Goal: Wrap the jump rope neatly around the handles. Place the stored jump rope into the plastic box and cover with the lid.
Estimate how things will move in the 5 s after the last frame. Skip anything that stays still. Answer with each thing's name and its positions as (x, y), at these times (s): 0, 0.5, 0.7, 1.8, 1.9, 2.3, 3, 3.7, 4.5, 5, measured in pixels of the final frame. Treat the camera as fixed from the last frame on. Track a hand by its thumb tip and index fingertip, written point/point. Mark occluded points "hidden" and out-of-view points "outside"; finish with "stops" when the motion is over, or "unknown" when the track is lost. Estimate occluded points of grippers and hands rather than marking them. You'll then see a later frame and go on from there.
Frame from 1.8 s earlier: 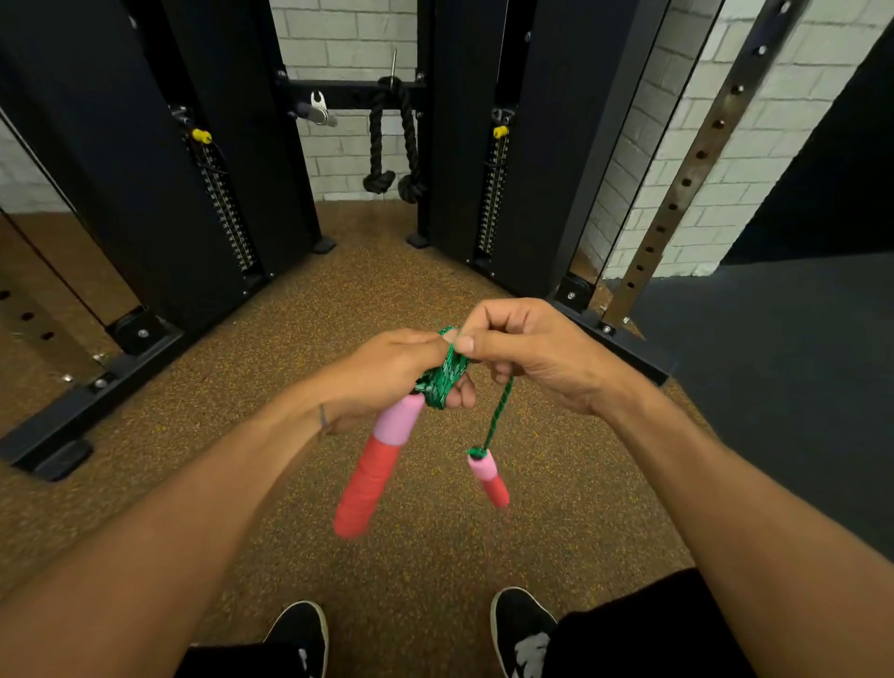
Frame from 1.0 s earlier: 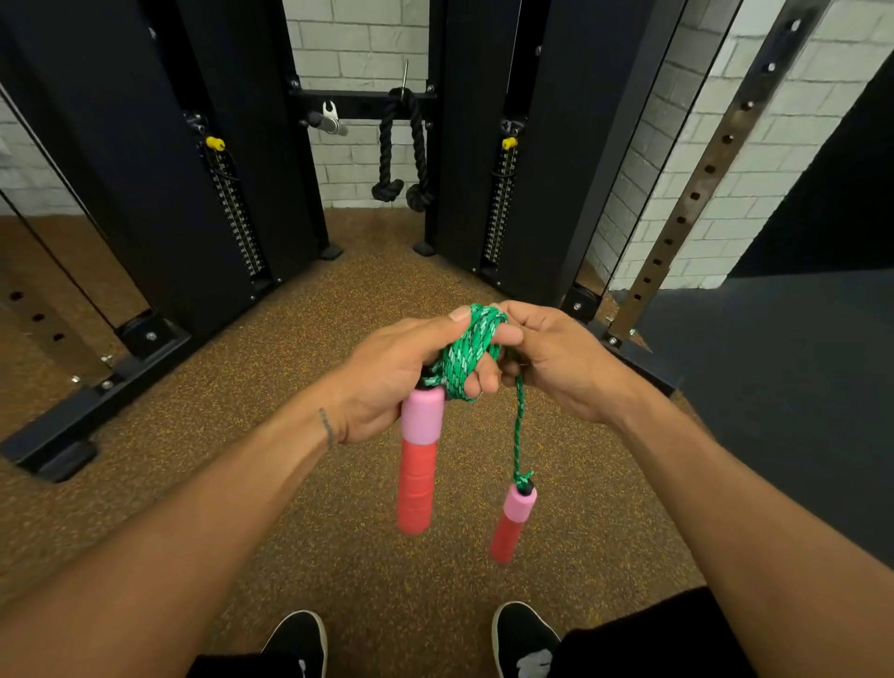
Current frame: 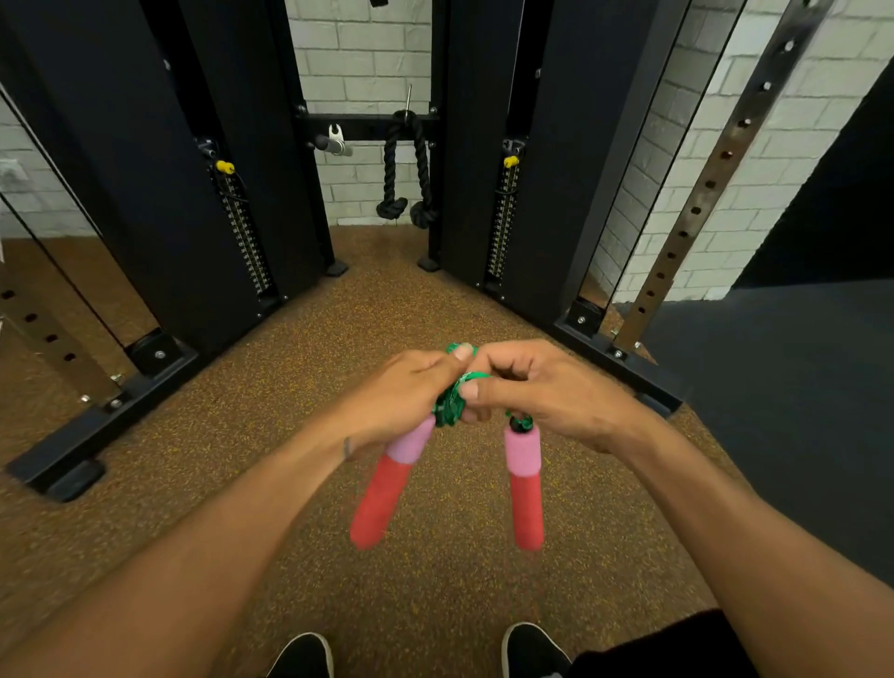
green jump rope with red and pink handles: (450, 405) (460, 414) (468, 409) (456, 391) (456, 390) (455, 391) (338, 402) (153, 616) outside outside
left hand: (471, 348)/(472, 402) (491, 359)/(505, 415) (494, 425)/(511, 429) (472, 358)/(480, 358) (470, 371)/(478, 357) (464, 381)/(478, 340) (315, 389)/(321, 364) (65, 632)/(78, 582) outside/(66, 677) outside
right hand: (462, 392)/(471, 404) (479, 373)/(462, 364) (475, 371)/(463, 383) (461, 346)/(454, 359) (462, 342)/(450, 359) (455, 345)/(454, 358) (334, 357)/(316, 362) (121, 614)/(98, 618) outside outside

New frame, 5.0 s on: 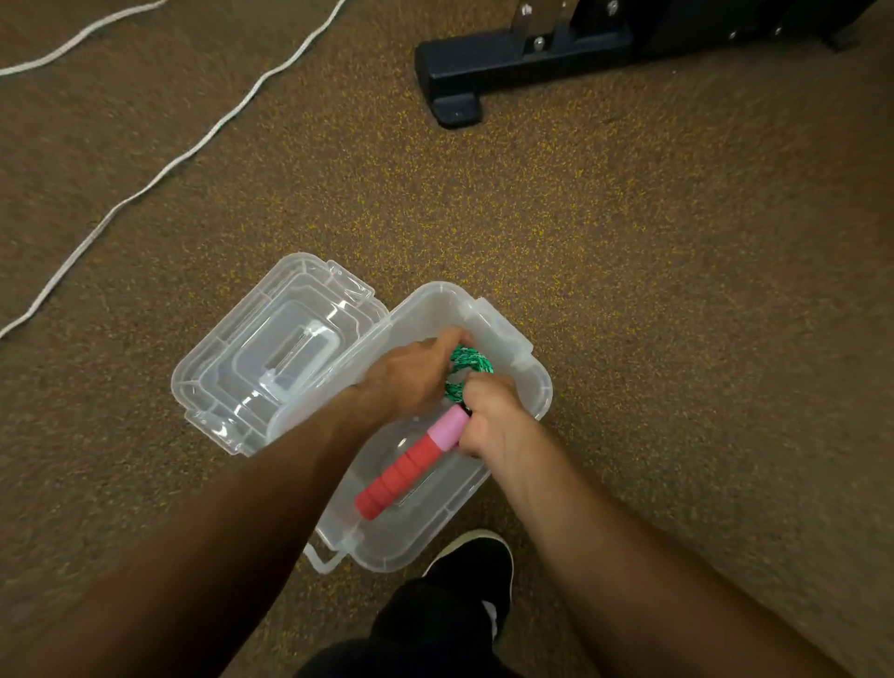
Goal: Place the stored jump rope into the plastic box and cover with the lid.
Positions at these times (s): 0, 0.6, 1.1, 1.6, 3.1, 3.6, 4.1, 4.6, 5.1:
green jump rope with red and pink handles: (458, 394) (445, 416) (444, 403) (434, 403) stops
clear plastic lid with handle: (279, 354) (279, 354) (279, 354) (279, 354) (303, 338) (308, 310) (381, 411) (408, 423) (412, 434)
left hand: (450, 387)/(466, 340) (441, 392)/(447, 356) (439, 363)/(438, 346) (365, 315)/(364, 318) (307, 220)/(305, 254) (362, 202)/(342, 217) (522, 355)/(478, 327) (552, 427)/(523, 386) (527, 404)/(464, 323)
right hand: (454, 385)/(446, 376) (437, 382)/(444, 390) (452, 379)/(443, 360) (430, 331)/(426, 331) (410, 296)/(392, 297) (413, 258)/(403, 253) (461, 272)/(451, 265) (480, 337)/(472, 290) (490, 347)/(492, 289)

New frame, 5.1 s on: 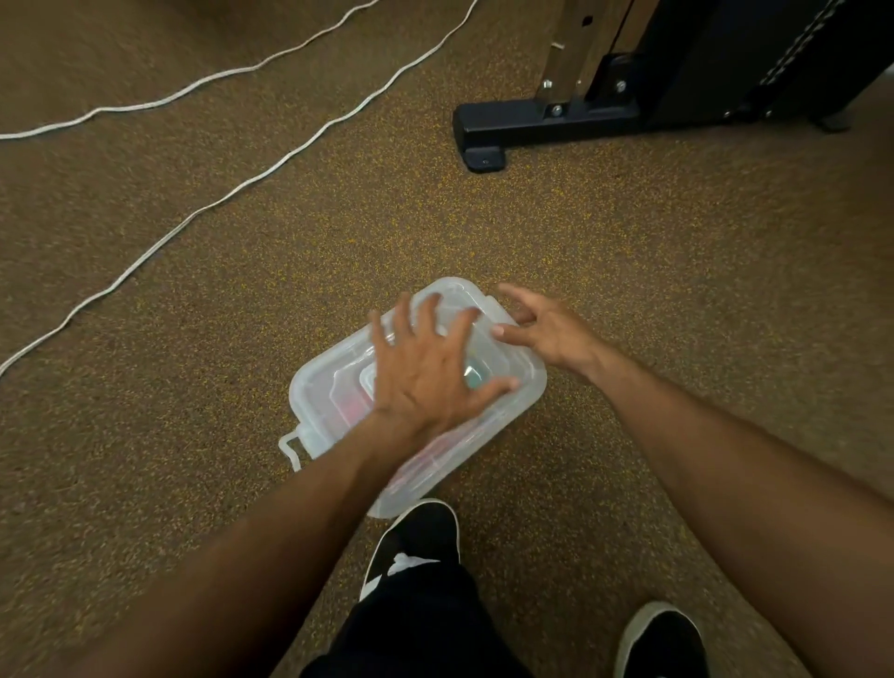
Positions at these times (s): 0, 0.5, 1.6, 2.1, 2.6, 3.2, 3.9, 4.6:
left hand: (516, 373)/(469, 308) (439, 324)/(407, 288) (517, 421)/(492, 323) (516, 422)/(485, 318) (515, 404)/(488, 309) (335, 417)/(282, 375) (332, 417)/(314, 473) (329, 414)/(317, 460)
right hand: (490, 332)/(497, 290) (495, 324)/(495, 334) (501, 324)/(517, 320) (506, 323)/(516, 321) (499, 340)/(512, 316) (357, 480)/(348, 390) (348, 487)/(342, 390) (350, 482)/(342, 389)

